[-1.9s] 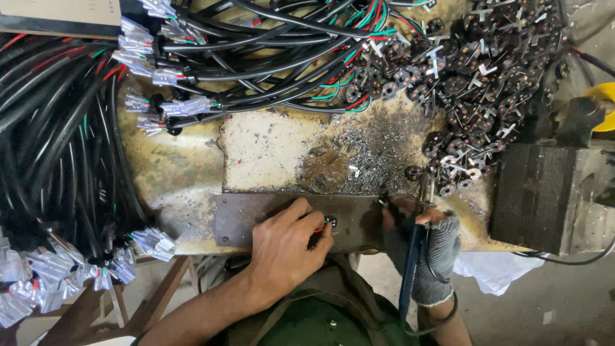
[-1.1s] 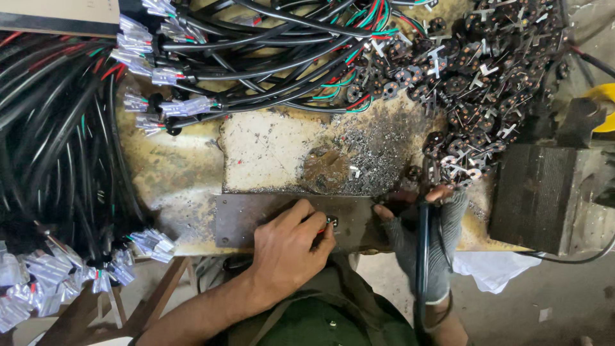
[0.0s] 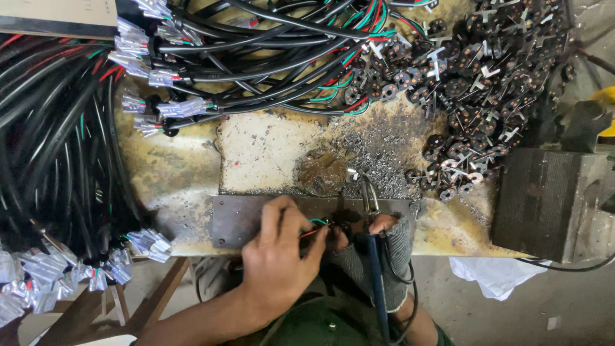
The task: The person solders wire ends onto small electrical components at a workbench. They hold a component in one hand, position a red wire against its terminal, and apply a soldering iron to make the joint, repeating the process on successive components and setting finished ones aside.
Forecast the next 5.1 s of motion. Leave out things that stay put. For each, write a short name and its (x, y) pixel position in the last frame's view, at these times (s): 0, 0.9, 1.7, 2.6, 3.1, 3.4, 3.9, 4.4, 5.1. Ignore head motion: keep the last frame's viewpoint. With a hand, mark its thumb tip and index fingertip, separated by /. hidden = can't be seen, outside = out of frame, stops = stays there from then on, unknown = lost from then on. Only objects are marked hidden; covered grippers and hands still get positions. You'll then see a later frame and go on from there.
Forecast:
blue-handled soldering iron: (374, 248) (368, 248) (450, 242) (389, 246) (378, 274) (384, 257) (376, 253) (358, 261) (361, 291)
black cable with colored wires and clear connectors: (264, 258) (254, 75) stops
black cable with colored wires and clear connectors: hidden (115, 170) (332, 248) (275, 257) (275, 253) (272, 258) (264, 246) (261, 251) (265, 254)
small round black component with metal tab: (344, 229) (329, 225) (328, 219) (328, 219) (328, 219) (328, 220) stops
left hand: (324, 233)/(307, 221) (125, 188)/(115, 202) (304, 271)/(308, 260) (330, 234)/(326, 226) (324, 222)/(316, 222) (325, 228)/(315, 222) (301, 204)/(296, 201) (313, 224)/(306, 222) (318, 232)/(311, 228)
right hand: (342, 231)/(369, 227) (332, 229)/(362, 223) (413, 214)/(448, 217) (344, 228)/(382, 217) (337, 244)/(347, 236) (347, 228)/(374, 228) (340, 232)/(372, 226) (373, 234)/(356, 243) (347, 270)/(349, 275)

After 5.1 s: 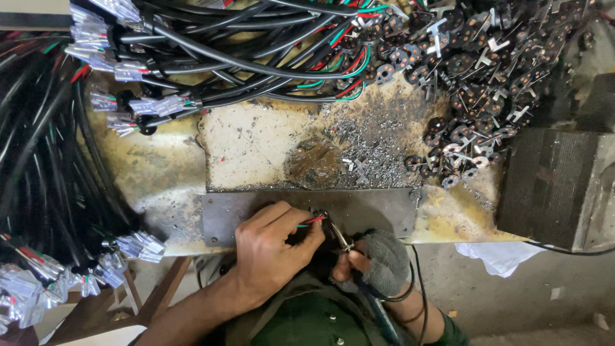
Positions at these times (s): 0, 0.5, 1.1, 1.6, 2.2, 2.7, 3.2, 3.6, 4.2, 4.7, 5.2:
blue-handled soldering iron: (363, 277) (365, 277) (369, 278) (371, 278) (381, 270) (382, 274) (383, 270) (363, 268) (362, 267) (363, 269) (373, 253)
right hand: (349, 256)/(351, 261) (351, 254)/(351, 269) (357, 259)/(357, 277) (361, 250)/(365, 251) (358, 247)/(362, 246) (366, 246)/(369, 249) (361, 249)/(372, 238) (341, 255)/(351, 242) (338, 258)/(345, 245) (342, 258)/(342, 248) (333, 239)/(349, 230)

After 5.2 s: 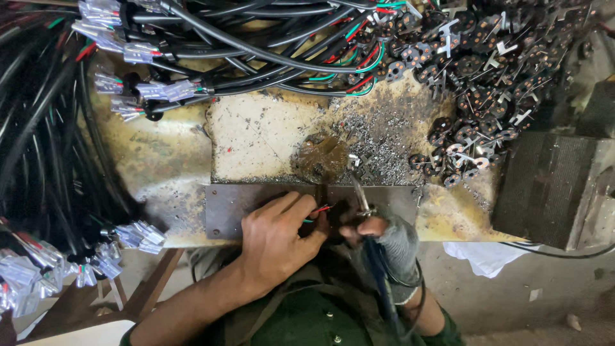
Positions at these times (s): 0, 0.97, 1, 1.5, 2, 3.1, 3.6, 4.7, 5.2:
blue-handled soldering iron: (373, 250) (379, 232) (379, 232) (371, 234) (355, 245) (359, 254) (366, 273) (377, 272) (369, 276)
black cable with colored wires and clear connectors: (267, 240) (264, 243) (264, 243) (259, 225) (266, 250) (260, 239) stops
left hand: (322, 221)/(311, 213) (320, 221)/(317, 213) (320, 220)/(316, 213) (304, 188)/(294, 197) (310, 221)/(307, 216) (315, 215)/(305, 216) stops
right hand: (332, 235)/(349, 227) (332, 209)/(348, 207) (332, 209)/(346, 207) (331, 212)/(336, 213) (375, 220)/(355, 222) (328, 233)/(347, 219) (348, 248)/(356, 244) (356, 248)/(362, 241) (354, 245)/(359, 240)

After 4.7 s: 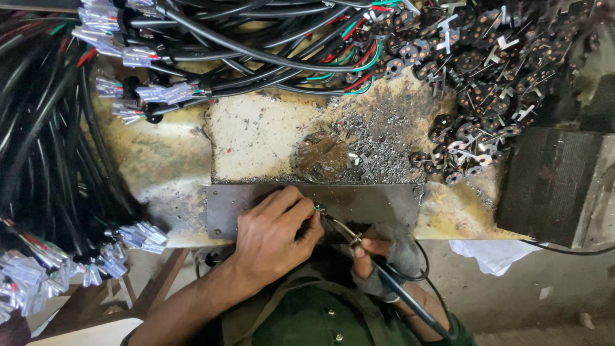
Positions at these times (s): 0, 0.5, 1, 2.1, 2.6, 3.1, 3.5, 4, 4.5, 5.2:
blue-handled soldering iron: (381, 271) (372, 275) (368, 273) (383, 265) (367, 280) (392, 262) (438, 193) (450, 153) (426, 217) (387, 237)
small round black component with metal tab: hidden hidden hidden hidden hidden hidden hidden (407, 138) (379, 173) (344, 212)
left hand: (316, 217)/(308, 215) (314, 216)/(304, 217) (314, 213)/(303, 214) (315, 214)/(306, 210) (316, 214)/(308, 209) (316, 214)/(308, 210) (317, 213)/(309, 207) (319, 214)/(310, 209) (319, 213)/(308, 210) (327, 211)/(317, 213)
right hand: (359, 247)/(365, 239) (357, 244)/(363, 239) (349, 248)/(358, 246) (363, 244)/(370, 236) (351, 248)/(354, 247) (367, 240)/(376, 232) (412, 165)/(437, 158) (456, 127)/(447, 124) (375, 196)/(421, 185) (373, 211)/(378, 211)

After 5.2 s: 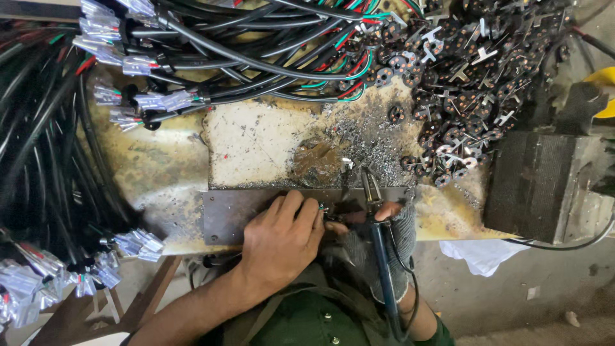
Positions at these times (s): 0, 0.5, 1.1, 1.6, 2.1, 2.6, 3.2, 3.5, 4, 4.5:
blue-handled soldering iron: (379, 240) (375, 233) (369, 231) (372, 232) (374, 228) (367, 230) (378, 236) (392, 236) (397, 241) (379, 233)
black cable with colored wires and clear connectors: (269, 242) (269, 242) (267, 244) (267, 242) (227, 172) (232, 44) stops
black cable with colored wires and clear connectors: hidden hidden hidden hidden hidden (83, 158) (93, 192) (166, 205) (285, 253) (276, 258)
small round black component with metal tab: (324, 210) (323, 209) (322, 208) (322, 207) (337, 135) (361, 15) stops
small round black component with metal tab: (336, 217) (336, 212) (333, 212) (334, 212) (332, 207) (328, 202) stops
left hand: (321, 216)/(311, 217) (318, 217)/(310, 217) (312, 216)/(316, 206) (314, 218)/(313, 198) (235, 195)/(236, 161) (94, 186)/(89, 194) (104, 216)/(83, 202) (180, 234)/(171, 207) (305, 263)/(288, 263) (322, 233)/(321, 223)
right hand: (365, 215)/(370, 215) (338, 213)/(372, 206) (337, 213)/(365, 206) (336, 212)/(354, 216) (335, 208)/(374, 204) (329, 209)/(365, 206) (354, 215)/(376, 209) (368, 223)/(387, 213) (352, 219)/(388, 212) (346, 221)/(374, 205)

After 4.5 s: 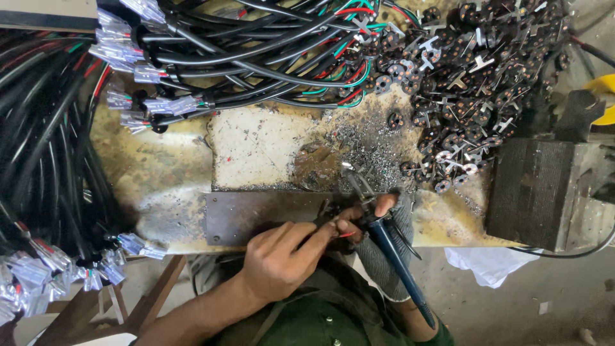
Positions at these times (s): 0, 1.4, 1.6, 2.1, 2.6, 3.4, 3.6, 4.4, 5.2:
blue-handled soldering iron: (381, 238) (361, 252) (369, 256) (370, 284) (370, 281) (380, 281) (382, 279) (363, 260) (380, 243)
black cable with colored wires and clear connectors: (279, 261) (267, 258) (269, 261) (270, 259) (271, 257) (273, 255) (272, 254) (274, 251) (268, 254)
small round black component with metal tab: (331, 209) (328, 221) (325, 218) (325, 218) (325, 218) (325, 218) (325, 218) (314, 229) hidden
left hand: (324, 238)/(323, 227) (321, 226)/(316, 221) (324, 230)/(319, 223) (323, 231)/(317, 224) (324, 226)/(313, 227) (326, 225)/(315, 225) (326, 224)/(315, 224) (314, 238)/(309, 222) (321, 233)/(316, 226)
right hand: (348, 226)/(376, 211) (327, 243)/(349, 226) (344, 244)/(371, 228) (354, 252)/(364, 260) (350, 259)/(353, 271) (364, 250)/(367, 255) (367, 256)/(375, 251) (331, 237)/(344, 233) (340, 225)/(370, 220)

